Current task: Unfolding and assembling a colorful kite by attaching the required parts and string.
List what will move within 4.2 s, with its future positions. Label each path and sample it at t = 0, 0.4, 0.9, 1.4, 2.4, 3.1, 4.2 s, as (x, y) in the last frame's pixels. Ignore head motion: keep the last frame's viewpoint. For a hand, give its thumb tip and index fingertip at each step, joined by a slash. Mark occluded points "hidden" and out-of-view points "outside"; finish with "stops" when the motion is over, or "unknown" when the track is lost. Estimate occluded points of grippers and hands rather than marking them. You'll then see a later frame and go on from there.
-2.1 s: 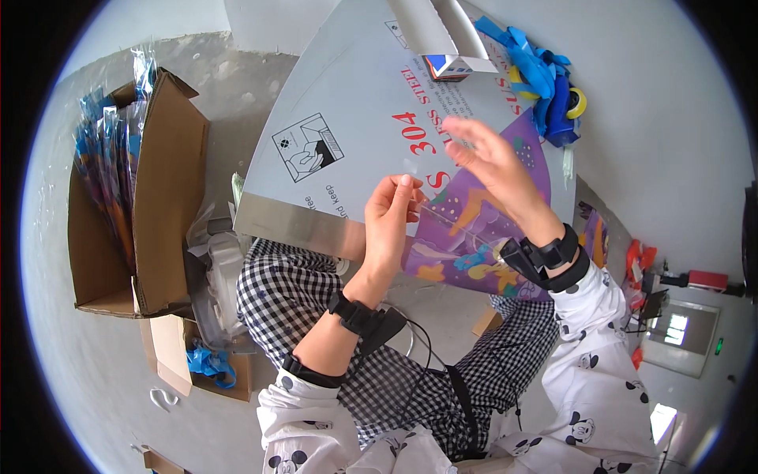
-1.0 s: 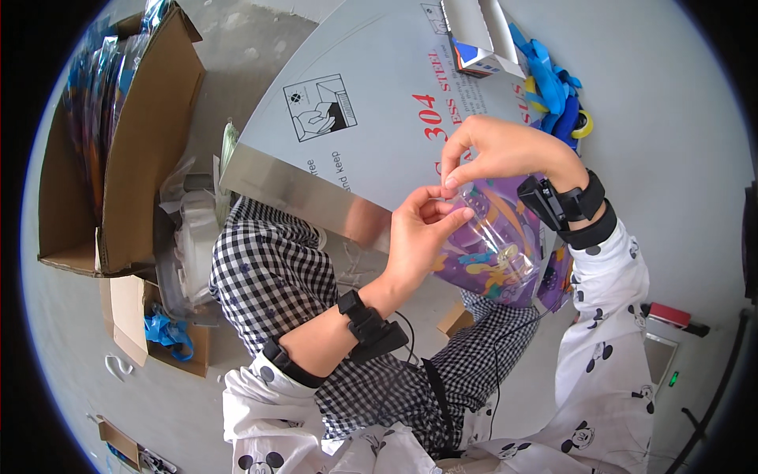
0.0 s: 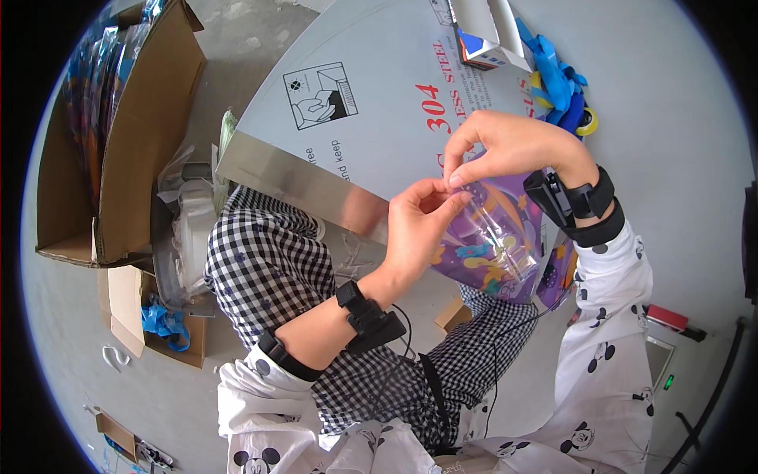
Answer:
purple cartoon kite: (491, 235) (491, 232) (488, 230) (485, 229) (486, 223) (494, 228) (466, 207)
left hand: (465, 195)/(461, 190) (448, 183)/(447, 185) (451, 182)/(448, 182) (448, 182)/(445, 179) (432, 167)/(436, 174) (398, 148)/(403, 168) (402, 155)/(401, 145)
right hand: (460, 186)/(459, 182) (465, 191)/(441, 171) (438, 150)/(449, 147) (449, 166)/(456, 153) (452, 174)/(469, 161) (489, 281)/(505, 265) (555, 374)/(585, 368)

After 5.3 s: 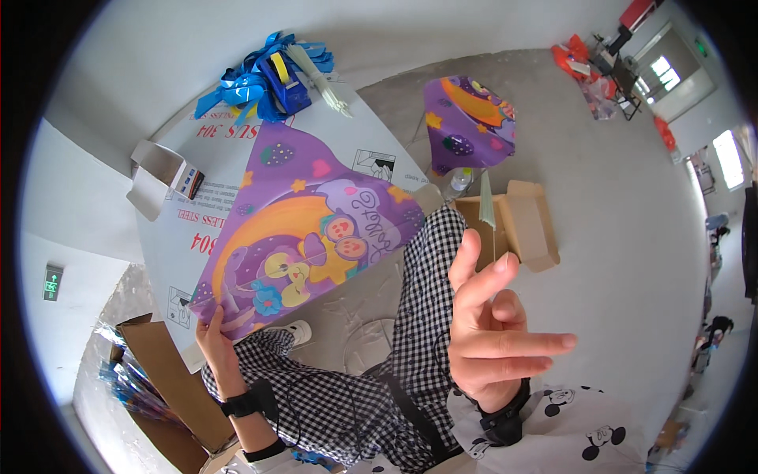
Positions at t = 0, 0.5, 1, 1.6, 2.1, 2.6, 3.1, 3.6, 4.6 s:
purple cartoon kite: (302, 237) (300, 236) (289, 241) (277, 266) (296, 229) (300, 237) (295, 242) stops
left hand: (217, 308)/(216, 301) (215, 307)/(214, 301) (203, 304)/(199, 293) (195, 285)/(195, 283) (207, 216)/(188, 197) (278, 274)/(253, 245) (170, 174)/(169, 169) (169, 181)/(174, 182) (174, 285)/(169, 275)
right hand: (507, 321)/(465, 230) (495, 304)/(460, 221) (383, 322)/(363, 319) (357, 283)/(346, 261) (357, 228)/(351, 200) (345, 107)/(356, 102) (363, 111)/(362, 113) (351, 112)/(358, 111) (413, 283)/(415, 292)

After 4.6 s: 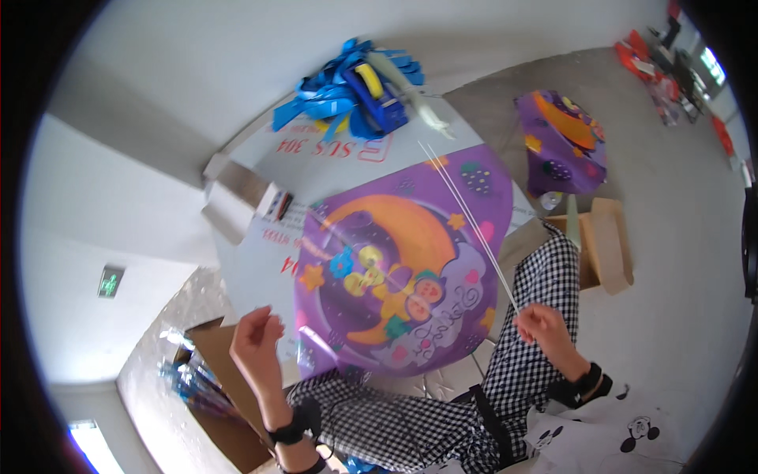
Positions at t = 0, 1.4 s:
pair of thin white rods: (470, 225) (438, 281)
left hand: (276, 315)/(269, 304) (246, 274)/(252, 263)
right hand: (519, 318)/(520, 326) (513, 359)/(518, 366)

